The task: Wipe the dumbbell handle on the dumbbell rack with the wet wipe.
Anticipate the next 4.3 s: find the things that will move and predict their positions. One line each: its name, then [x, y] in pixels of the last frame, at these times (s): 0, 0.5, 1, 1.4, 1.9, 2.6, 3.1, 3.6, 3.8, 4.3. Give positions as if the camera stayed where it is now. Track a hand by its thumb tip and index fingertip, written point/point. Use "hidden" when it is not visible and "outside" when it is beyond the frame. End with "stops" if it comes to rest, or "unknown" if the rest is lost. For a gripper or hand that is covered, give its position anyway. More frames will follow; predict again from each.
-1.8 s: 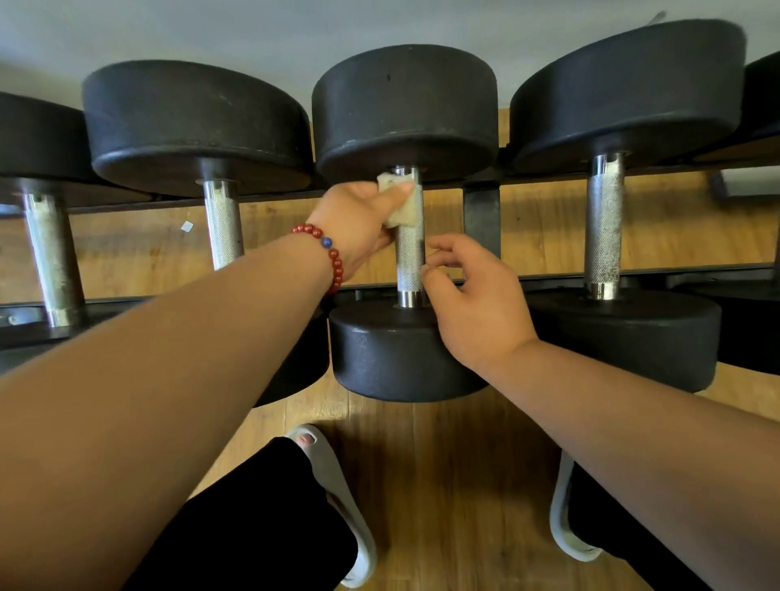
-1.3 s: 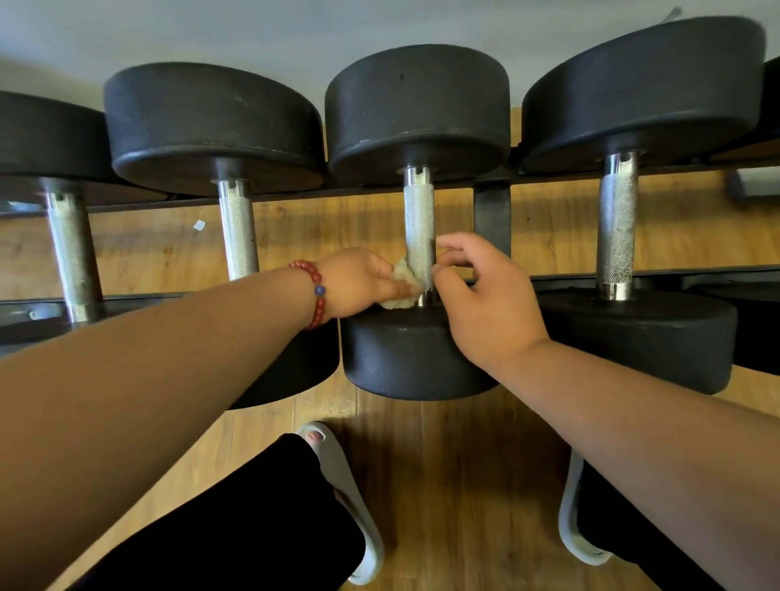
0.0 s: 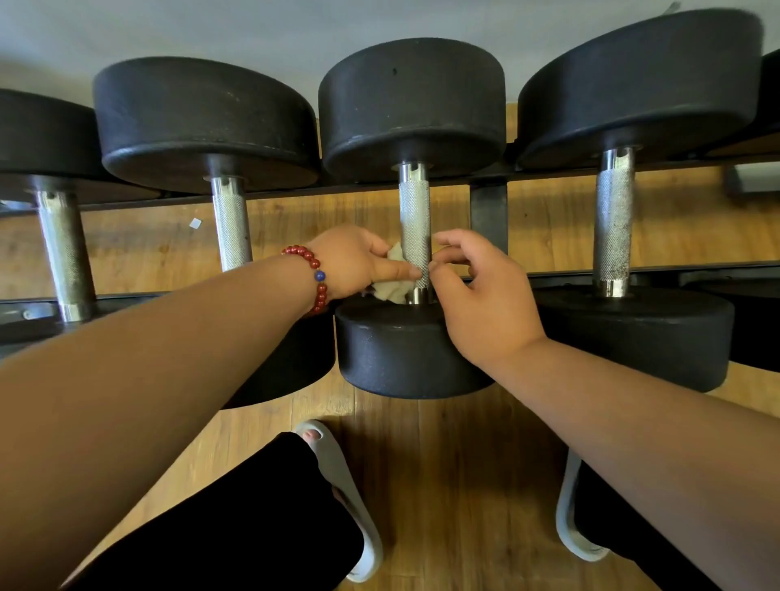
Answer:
crumpled white wet wipe: [394, 278] [396, 248] [398, 233] [399, 220] [394, 217] [397, 223] [394, 220] [398, 225] [398, 218] [396, 243]
left hand: [424, 269]/[400, 281] [408, 249]/[429, 235] [421, 229]/[434, 220] [429, 216]/[433, 209] [426, 186]/[431, 189] [402, 192]/[426, 206] [393, 192]/[405, 201] [393, 197]/[419, 204] [397, 192]/[420, 203] [397, 218]/[425, 226]

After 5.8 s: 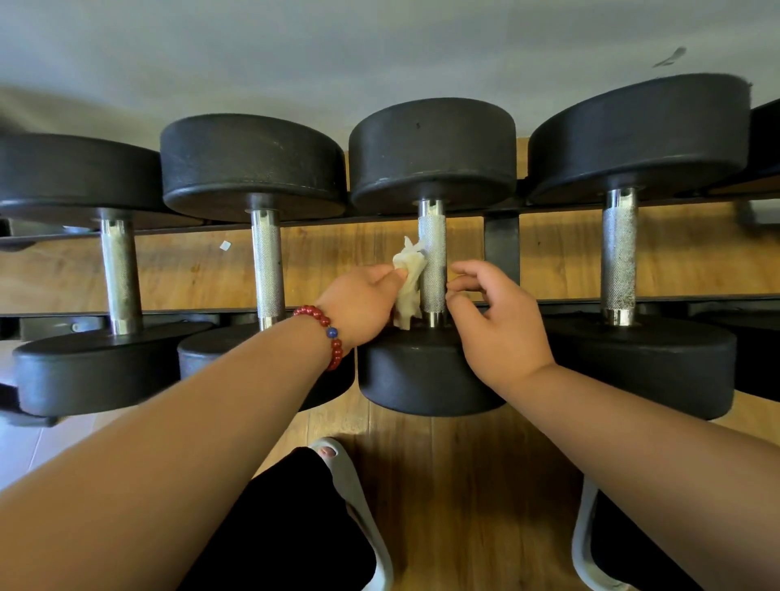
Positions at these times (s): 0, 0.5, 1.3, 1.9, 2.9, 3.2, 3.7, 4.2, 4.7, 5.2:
crumpled white wet wipe: [408, 280] [402, 269] [404, 328] [383, 360] [313, 327] [182, 299] [187, 287] [252, 222] hidden hidden
left hand: [404, 266]/[414, 291] [394, 262]/[394, 224] [400, 327]/[407, 295] [348, 345]/[368, 323] [231, 352]/[220, 287] [33, 345]/[41, 260] [48, 305]/[66, 235] [178, 307]/[186, 277] [196, 317]/[220, 285] [205, 323]/[213, 285]
right hand: [450, 288]/[446, 260] [447, 286]/[450, 252] [420, 291]/[413, 285] [345, 381]/[345, 300] [354, 344]/[311, 292] [220, 323]/[175, 252] [231, 322]/[184, 247] [278, 284]/[235, 239] [275, 256]/[245, 237] [298, 307]/[244, 296]

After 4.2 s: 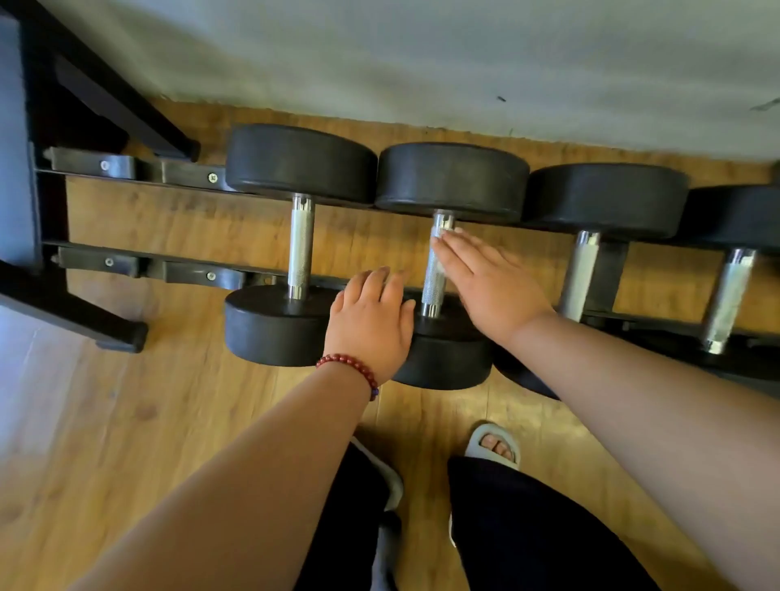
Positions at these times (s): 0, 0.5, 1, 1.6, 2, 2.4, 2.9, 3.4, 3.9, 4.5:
crumpled white wet wipe: [458, 232] hidden hidden hidden hidden hidden hidden [458, 262] [455, 267] [453, 252]
left hand: [409, 298]/[398, 269] [415, 307]/[413, 277] [406, 308]/[408, 276] stops
right hand: [470, 286]/[441, 243] [461, 259]/[429, 236] [457, 299]/[419, 285] [454, 296]/[420, 288] [462, 260]/[425, 245] [457, 271]/[421, 251] [448, 290]/[415, 283] [459, 256]/[449, 231] [446, 255]/[452, 245] [448, 234]/[460, 233]

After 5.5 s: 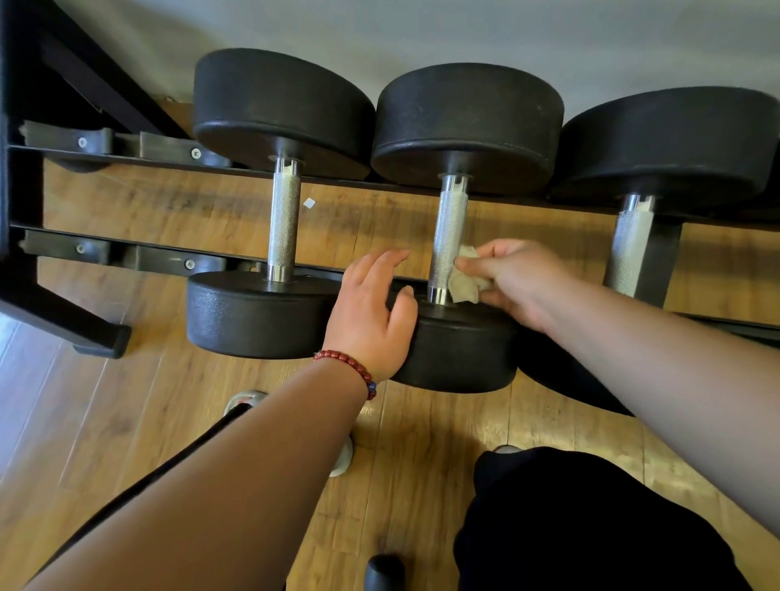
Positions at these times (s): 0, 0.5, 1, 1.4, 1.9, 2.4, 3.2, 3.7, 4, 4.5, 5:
crumpled white wet wipe: [466, 277] [468, 279] [469, 294] [424, 237] [405, 240] [405, 229] [426, 230] [428, 238] [432, 201] [429, 224] [436, 231]
left hand: [404, 284]/[407, 243] [404, 283]/[408, 244] [405, 283]/[410, 243] [377, 225]/[392, 208] [391, 208]/[411, 221] [405, 216]/[405, 206] [430, 226]/[435, 214] [434, 226]/[434, 228] [436, 191]/[438, 193] [437, 213]/[438, 223] [442, 221]/[451, 225]
right hand: [450, 265]/[458, 262] [448, 271]/[459, 266] [449, 285]/[459, 281] [433, 234]/[428, 224] [420, 238]/[413, 221] [452, 237]/[460, 209] [463, 265]/[451, 273] [463, 265]/[454, 266] stops

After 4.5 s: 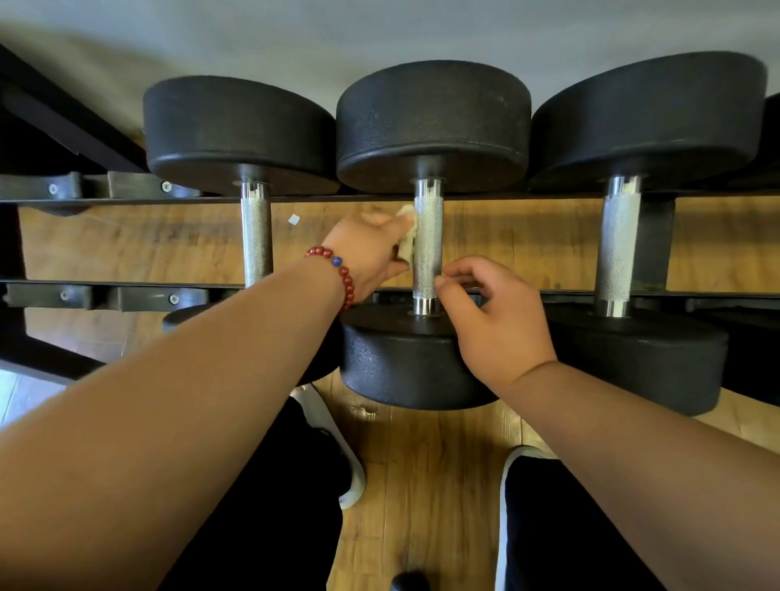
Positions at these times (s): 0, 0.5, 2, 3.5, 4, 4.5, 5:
crumpled white wet wipe: [406, 233] [413, 240] [406, 262] [402, 254] [402, 238] [411, 239] [410, 217]
left hand: [412, 220]/[415, 230] [417, 229]/[427, 232] [415, 243]/[418, 264] [405, 244]/[419, 244] [406, 223]/[419, 225] [407, 223]/[437, 227] [403, 194]/[430, 198]
right hand: [439, 276]/[434, 275] [441, 275]/[434, 275] [441, 276]/[435, 275] [435, 275]/[431, 274] [445, 253]/[451, 244] [442, 256]/[443, 242] [445, 255]/[443, 245]

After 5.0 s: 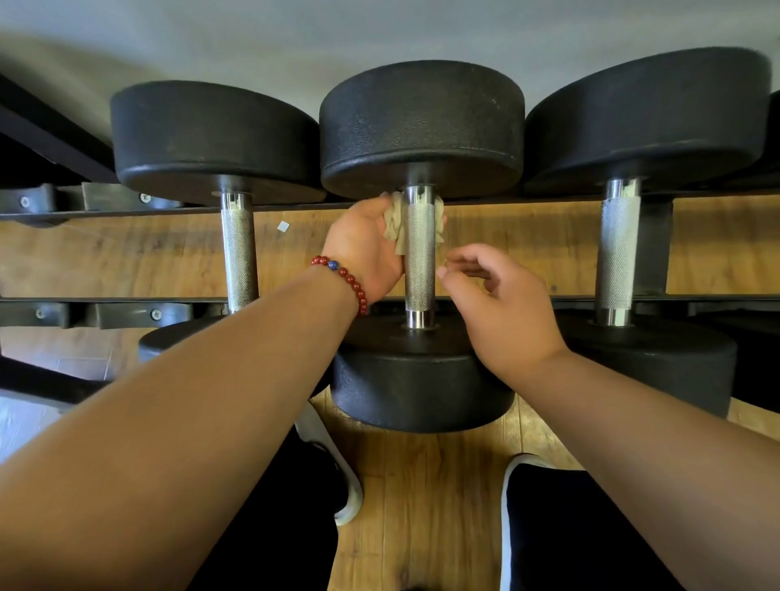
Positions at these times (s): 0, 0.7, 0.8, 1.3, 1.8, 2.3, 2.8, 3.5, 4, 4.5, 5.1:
crumpled white wet wipe: [401, 224] [401, 224] [405, 235] [395, 223] [404, 229] [400, 247] [391, 277] [392, 285] [386, 289] [320, 280] [206, 362]
left hand: [393, 201]/[421, 204] [399, 201]/[419, 210] [406, 207]/[422, 224] [394, 207]/[416, 212] [401, 208]/[430, 213] [398, 224]/[419, 229] [405, 256]/[426, 268] [397, 264]/[408, 268] [380, 260]/[388, 287] [296, 319]/[310, 268] [186, 389]/[182, 319]
right hand: [438, 266]/[436, 255] [438, 265]/[437, 254] [438, 266]/[433, 257] [441, 265]/[440, 249] [439, 267]/[435, 256] [440, 265]/[436, 253] [442, 264]/[441, 248] [443, 265]/[440, 251] [440, 269]/[438, 249] [385, 305]/[385, 257] [217, 389]/[210, 333]

